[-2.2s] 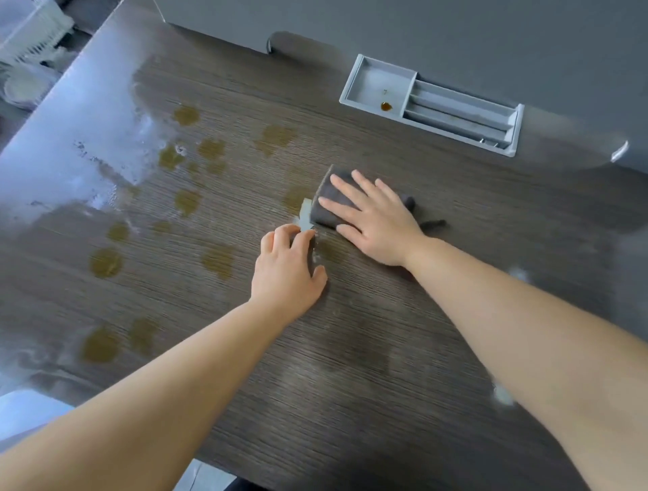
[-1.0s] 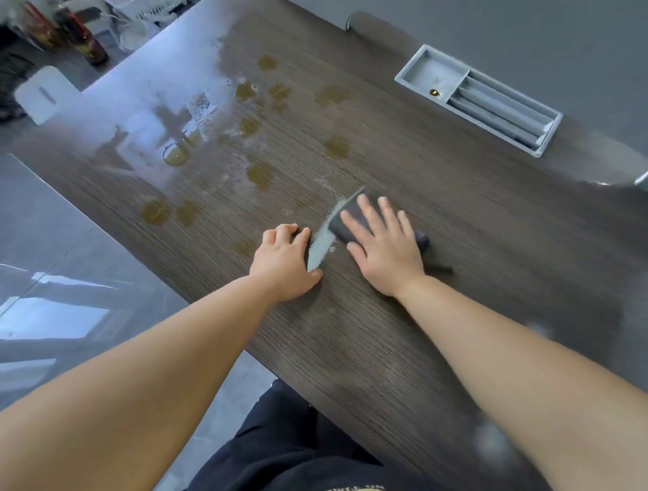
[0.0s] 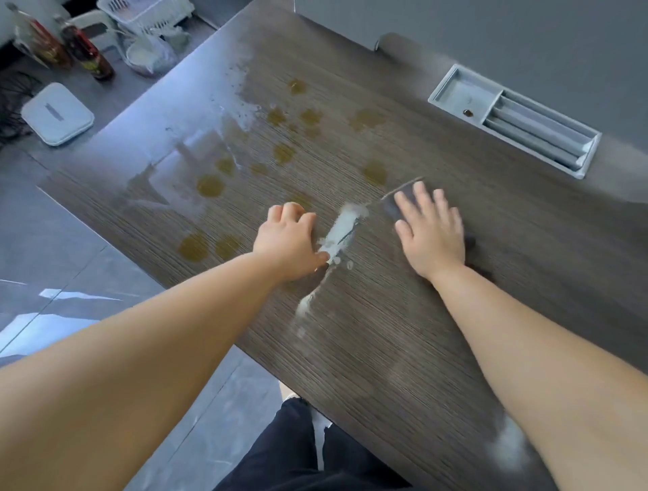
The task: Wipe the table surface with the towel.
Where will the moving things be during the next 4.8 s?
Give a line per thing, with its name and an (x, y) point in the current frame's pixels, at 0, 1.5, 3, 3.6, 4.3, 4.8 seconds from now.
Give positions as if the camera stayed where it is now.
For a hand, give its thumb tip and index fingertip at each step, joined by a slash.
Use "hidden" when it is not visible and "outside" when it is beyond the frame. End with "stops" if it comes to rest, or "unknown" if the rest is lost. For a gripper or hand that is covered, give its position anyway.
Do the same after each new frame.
dark gray folded towel: (423, 213) (313, 208) (306, 295) (305, 311) (238, 265) (227, 225)
left hand: (331, 249)/(314, 213) (262, 248)/(258, 217) (240, 332)/(237, 295) (206, 331)/(210, 301) (197, 321)/(205, 295) (197, 334)/(209, 296)
right hand: (401, 220)/(402, 195) (299, 227)/(290, 202) (287, 320)/(278, 286) (299, 337)/(277, 314) (223, 294)/(216, 268) (208, 242)/(204, 218)

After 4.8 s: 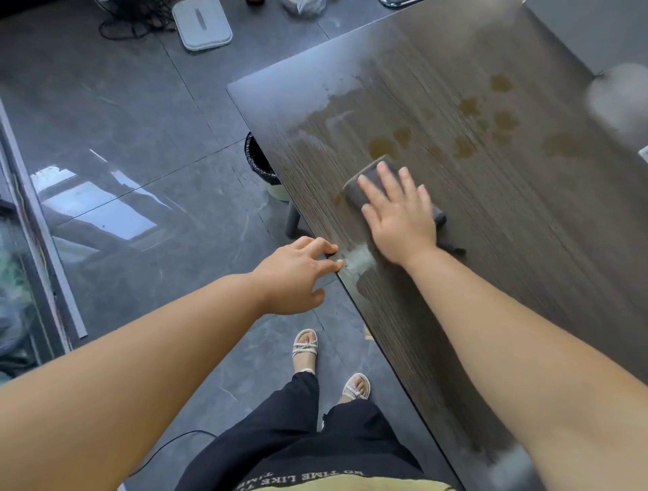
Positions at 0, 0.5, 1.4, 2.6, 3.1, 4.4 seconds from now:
dark gray folded towel: (388, 195) (393, 177) (388, 158) (382, 176) (393, 169) (504, 133)
left hand: (330, 287)/(348, 256) (327, 291)/(346, 254) (328, 218)/(324, 182) (326, 200)/(321, 187) (342, 194)/(342, 189) (426, 187)/(406, 154)
right hand: (366, 204)/(364, 179) (366, 184)/(368, 156) (364, 167)/(368, 141) (357, 185)/(362, 166) (369, 178)/(372, 157) (480, 134)/(492, 110)

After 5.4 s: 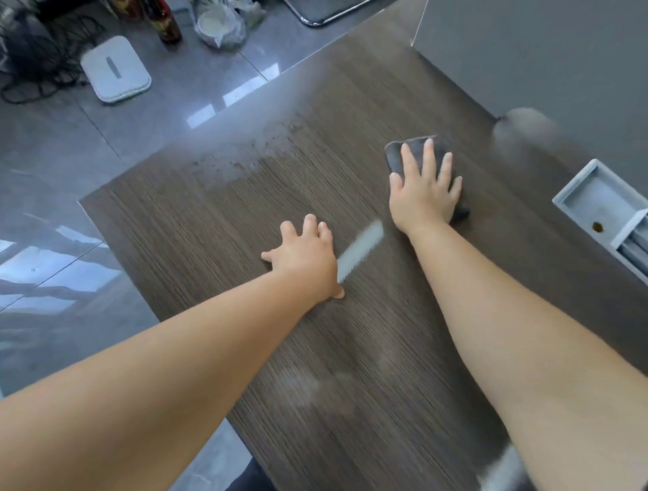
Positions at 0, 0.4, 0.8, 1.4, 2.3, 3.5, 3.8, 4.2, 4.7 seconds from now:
dark gray folded towel: (423, 174) (418, 156) (415, 203) (466, 201) (482, 243) (560, 270) (545, 196) (546, 193) (572, 208)
left hand: (345, 290)/(320, 219) (344, 292)/(320, 225) (384, 309)/(362, 228) (380, 310)/(360, 228) (428, 305)/(425, 255) (478, 278)/(479, 211) (478, 277)/(476, 212) (478, 277)/(477, 215) (504, 283)/(510, 217)
right hand: (396, 174)/(409, 147) (392, 158)/(400, 131) (390, 211)/(396, 179) (438, 204)/(450, 174) (459, 244)/(464, 215) (529, 259)/(557, 238) (521, 191)/(538, 169) (521, 189)/(538, 167) (543, 200)/(569, 181)

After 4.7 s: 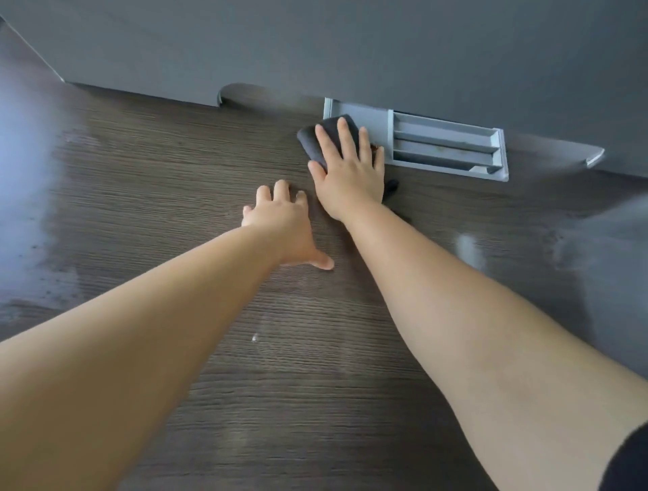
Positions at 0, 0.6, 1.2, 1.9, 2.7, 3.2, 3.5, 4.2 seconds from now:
dark gray folded towel: (339, 150) (375, 170) (361, 133) (359, 148) (378, 149) (381, 152) (364, 126) (365, 150)
left hand: (333, 266)/(299, 195) (330, 274)/(300, 186) stops
right hand: (313, 160)/(320, 126) (346, 175)/(360, 142) (333, 132)/(346, 111) (331, 150)/(345, 127) (353, 159)/(358, 139) (353, 154)/(363, 134) (336, 122)/(347, 102) (336, 150)/(350, 127)

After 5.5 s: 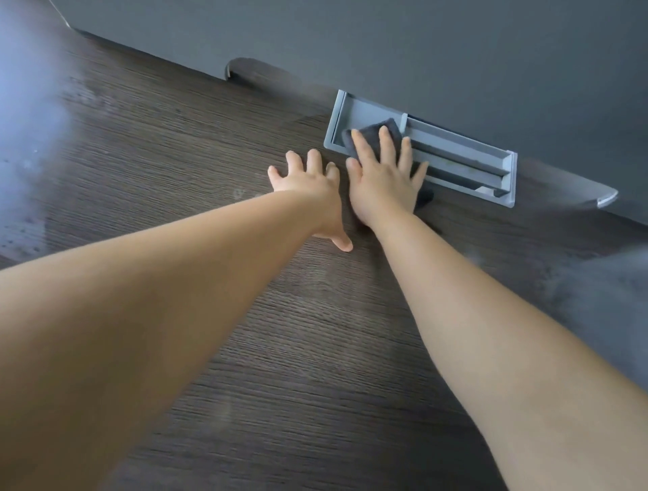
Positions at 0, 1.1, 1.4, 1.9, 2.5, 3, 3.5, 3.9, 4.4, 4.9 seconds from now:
dark gray folded towel: (381, 154) (429, 166) (489, 189) (500, 194) (508, 186) (458, 163) (446, 158) (451, 159) (442, 158) (430, 151)
left hand: (354, 247)/(330, 158) (400, 252)/(390, 163) stops
right hand: (354, 157)/(355, 131) (407, 163)/(414, 144) (466, 180)/(481, 164) (481, 191)/(497, 172) (504, 180)/(520, 161) (434, 156)/(447, 136) (425, 151)/(437, 131) (426, 154)/(444, 134) (418, 150)/(434, 131) (404, 144)/(416, 123)

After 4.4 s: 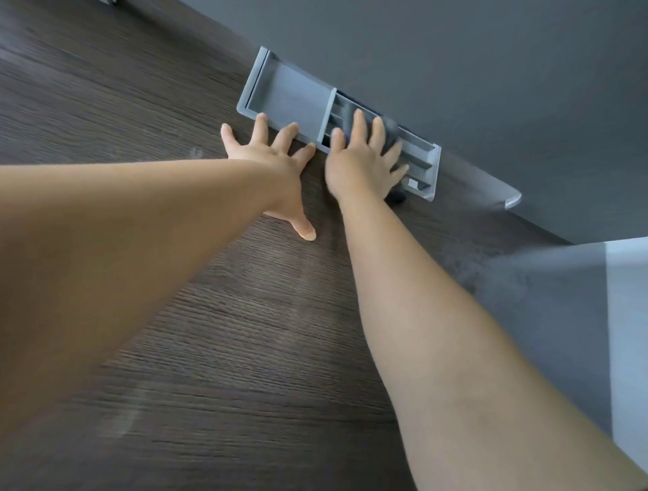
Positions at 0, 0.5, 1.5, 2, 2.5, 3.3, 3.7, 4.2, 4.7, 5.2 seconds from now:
dark gray folded towel: (370, 142) (358, 132) (401, 174) (438, 179) (417, 204) (249, 102) (242, 108) (143, 146) (96, 113) (75, 133)
left hand: (317, 236)/(310, 139) (317, 236)/(311, 139) (309, 230)/(316, 153) (342, 269)/(342, 179) (329, 254)/(322, 173) (232, 238)/(190, 131) (229, 237)/(190, 132) (84, 190)/(56, 135) (80, 205)/(31, 125) outside
right hand: (344, 130)/(363, 112) (330, 121)/(346, 101) (373, 175)/(391, 147) (418, 170)/(436, 150) (387, 200)/(410, 175) (210, 108)/(231, 69) (208, 118)/(218, 80) (101, 166)/(98, 117) (63, 138)/(51, 87) (41, 164)/(19, 116)

